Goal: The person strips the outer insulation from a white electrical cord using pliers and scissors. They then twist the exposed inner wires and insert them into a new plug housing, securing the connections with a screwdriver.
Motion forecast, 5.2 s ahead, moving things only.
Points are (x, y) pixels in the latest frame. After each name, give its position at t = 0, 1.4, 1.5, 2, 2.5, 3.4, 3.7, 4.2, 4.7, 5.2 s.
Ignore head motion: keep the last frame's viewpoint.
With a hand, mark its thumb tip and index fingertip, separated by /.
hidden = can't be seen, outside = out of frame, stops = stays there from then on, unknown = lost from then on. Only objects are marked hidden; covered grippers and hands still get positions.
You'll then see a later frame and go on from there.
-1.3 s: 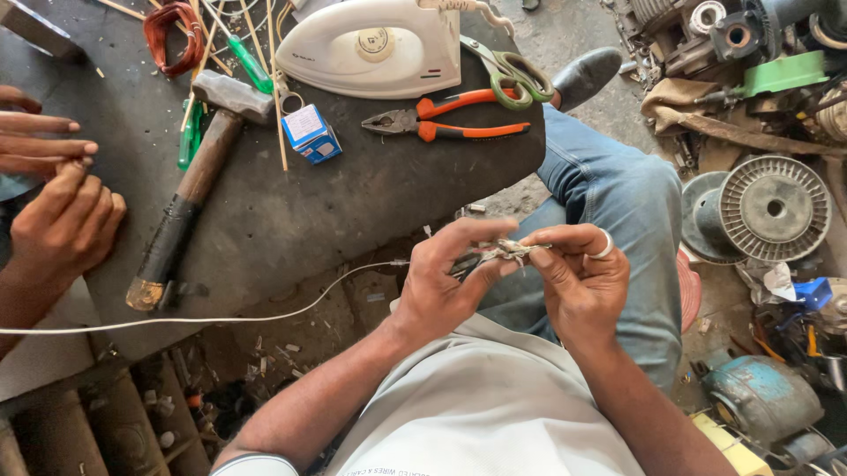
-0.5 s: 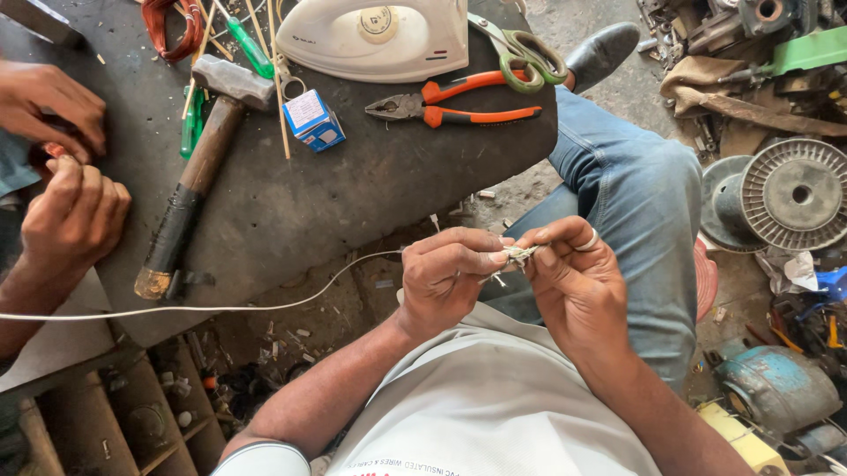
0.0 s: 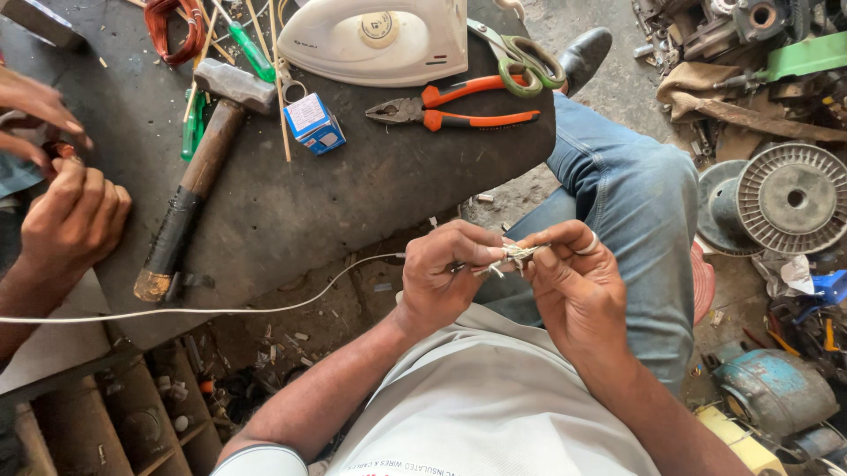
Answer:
white braided electrical cord: (513, 254) (510, 260) (512, 258) (517, 254) (515, 258) (514, 267) (516, 267) (516, 268) (515, 263) (507, 228)
left hand: (502, 255)/(496, 255) (497, 258)/(489, 246) (499, 259)/(495, 247) (492, 273)/(522, 254) (492, 273)/(505, 263) (502, 280)/(504, 284) (502, 269)/(501, 276) (506, 274)/(489, 282) (502, 264)/(492, 258) (491, 240)/(493, 222)
right hand: (546, 253)/(545, 242) (535, 261)/(533, 250) (537, 257)/(535, 246) (542, 253)/(539, 245) (541, 253)/(538, 245) (557, 285)/(551, 271) (552, 278)/(541, 270) (540, 296)/(540, 289) (557, 276)/(558, 267) (553, 223)/(548, 205)

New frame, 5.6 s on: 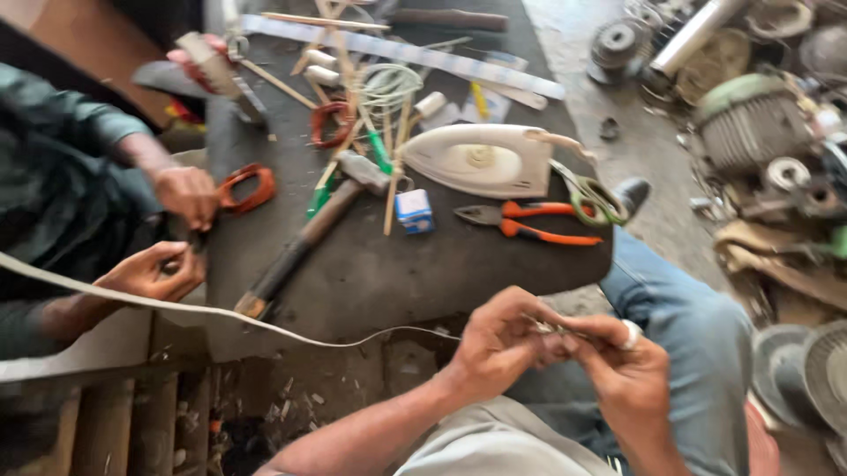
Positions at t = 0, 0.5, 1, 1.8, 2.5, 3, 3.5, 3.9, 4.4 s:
white braided electrical cord: (545, 331) (525, 319) (439, 281) (489, 288) (528, 312) (532, 318) (539, 332) (535, 336) (529, 309)
orange-handled pliers: (513, 219) (513, 219) (513, 219) (555, 339) (558, 345) (559, 348) (557, 364) (552, 365) (549, 343)
left hand: (548, 342)/(549, 324) (522, 312)/(518, 297) (441, 282)/(436, 270) (475, 297)/(476, 290) (511, 314)/(518, 318) (511, 315)/(514, 321) (527, 334)/(520, 337) (534, 340)/(530, 324) (522, 303)/(523, 294)
right hand: (571, 343)/(566, 327) (546, 318)/(544, 301) (536, 269)/(536, 227) (565, 413)/(556, 380) (563, 433)/(540, 372) (555, 402)/(554, 384) (527, 404)/(533, 398) (520, 388)/(529, 364) (527, 392)/(528, 381)

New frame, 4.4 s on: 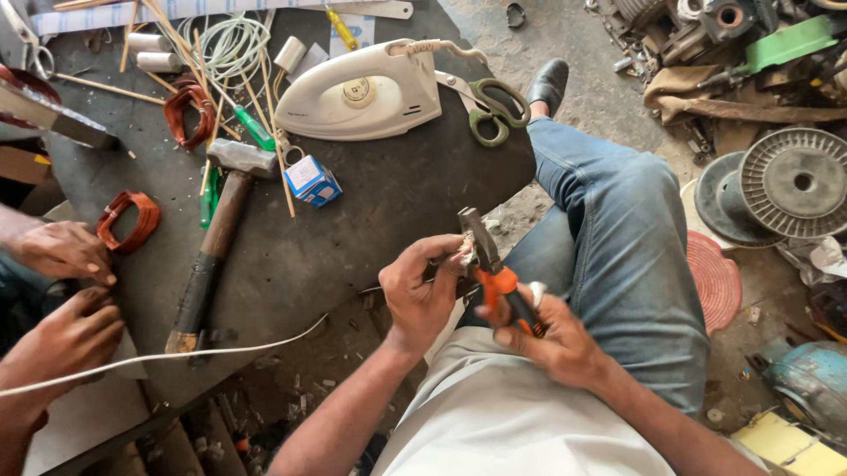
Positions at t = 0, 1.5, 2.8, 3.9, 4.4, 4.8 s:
white braided electrical cord: (467, 254) (414, 230) (489, 222) (539, 275) (529, 271) (518, 289)
orange-handled pliers: (498, 280) (457, 256) (397, 175) stops
green-handled scissors: (482, 103) (482, 103) (602, 270) (575, 297) (565, 297) (558, 331)
left hand: (458, 249)/(456, 241) (413, 234)/(409, 226) (469, 246)/(473, 224) (510, 282)/(522, 270) (505, 279)/(514, 269) (515, 284)/(534, 245)
right hand: (493, 334)/(493, 321) (491, 313)/(490, 305) (570, 309)/(592, 297) (553, 339)/(590, 302) (546, 343)/(570, 306) (546, 379)/(575, 372)

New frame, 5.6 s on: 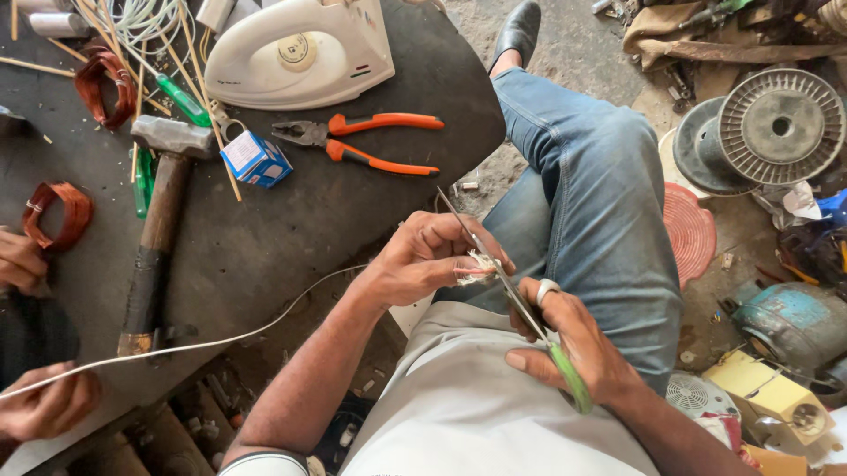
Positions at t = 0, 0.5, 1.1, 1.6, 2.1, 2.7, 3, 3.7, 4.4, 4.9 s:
white braided electrical cord: (479, 267) (483, 275) (490, 276) (486, 280) (492, 280) (491, 285) (486, 280) (446, 184) (436, 206) (467, 232)
green-handled scissors: (527, 315) (530, 328) (535, 330) (533, 327) (541, 328) (514, 302) (510, 299) (594, 201) (482, 104) (474, 104)
left hand: (480, 270)/(491, 260) (486, 280)/(494, 272) (488, 280)/(499, 270) (488, 287)/(497, 280) (494, 280)/(500, 277) (501, 285)/(510, 282) (497, 283)/(503, 280) (441, 194)/(420, 153) (418, 210)/(403, 137) (450, 238)/(464, 162)
right hand: (510, 363)/(518, 317) (498, 389)/(512, 327) (509, 383)/(507, 320) (539, 398)/(508, 327) (562, 419)/(489, 318) (507, 329)/(528, 297) (511, 332)/(517, 312) (550, 245)/(614, 208) (501, 145)/(516, 114) (474, 172)/(472, 142)

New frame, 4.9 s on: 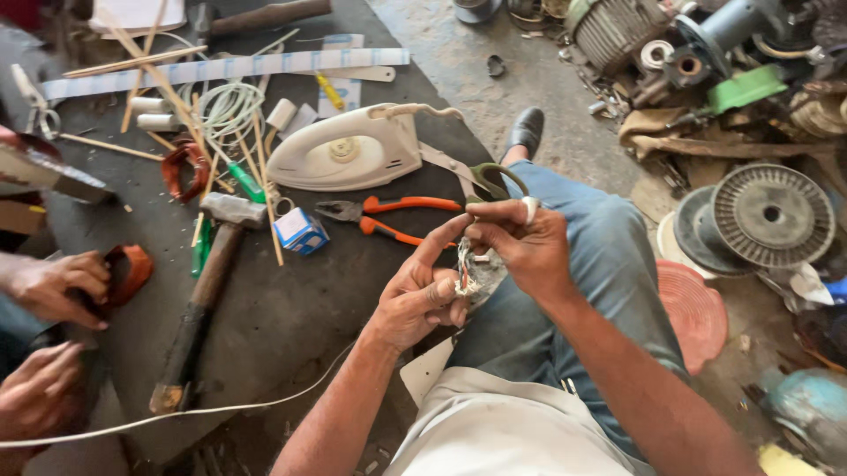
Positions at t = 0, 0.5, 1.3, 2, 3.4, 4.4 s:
white braided electrical cord: (466, 280) (496, 287) (504, 298) (512, 305) (465, 265) (492, 241)
green-handled scissors: (474, 178) (474, 178) (474, 178) (474, 178) (462, 167) (566, 371)
left hand: (451, 284)/(463, 220) (473, 275)/(497, 252) (495, 306)/(514, 277) (482, 319)/(511, 320) (456, 269)/(459, 262) (480, 248)/(479, 242)
right hand: (472, 229)/(470, 204) (658, 220)/(664, 199) (519, 307)/(524, 296) (543, 292)/(544, 282) (471, 197)/(487, 172) (587, 444)/(578, 388)

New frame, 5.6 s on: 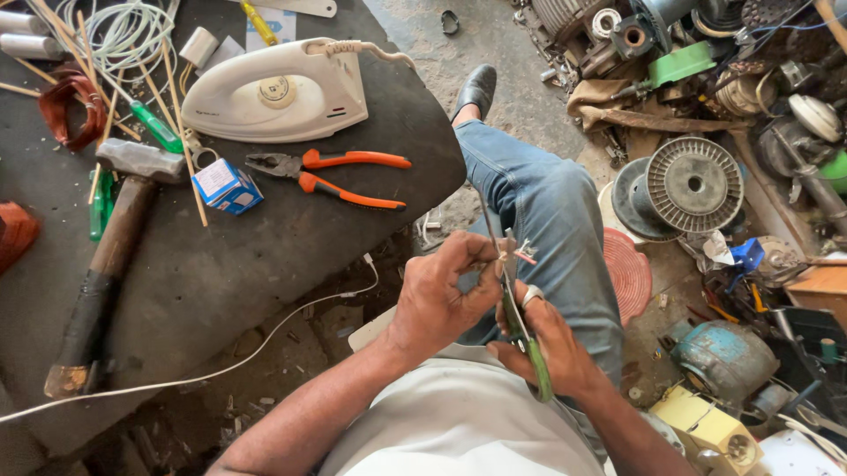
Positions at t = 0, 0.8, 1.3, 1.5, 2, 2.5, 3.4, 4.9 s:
white braided electrical cord: (506, 257) (504, 259) (514, 262) (517, 270) (510, 272) (514, 274) (502, 268) (519, 212)
green-handled scissors: (513, 311) (513, 301) (521, 309) (523, 313) (518, 312) (519, 315) (520, 300) (601, 230)
left hand: (496, 268)/(486, 254) (492, 260)/(494, 247) (518, 293)/(510, 276) (523, 297)/(519, 274) (513, 302)/(493, 293) (506, 305)/(487, 293) (499, 277)/(490, 270) (495, 194)/(506, 192)
right hand: (495, 346)/(503, 308) (497, 363)/(490, 322) (498, 350)/(489, 303) (489, 358)/(494, 305) (491, 360)/(491, 300) (500, 374)/(496, 297) (525, 361)/(487, 316) (511, 251)/(542, 225)

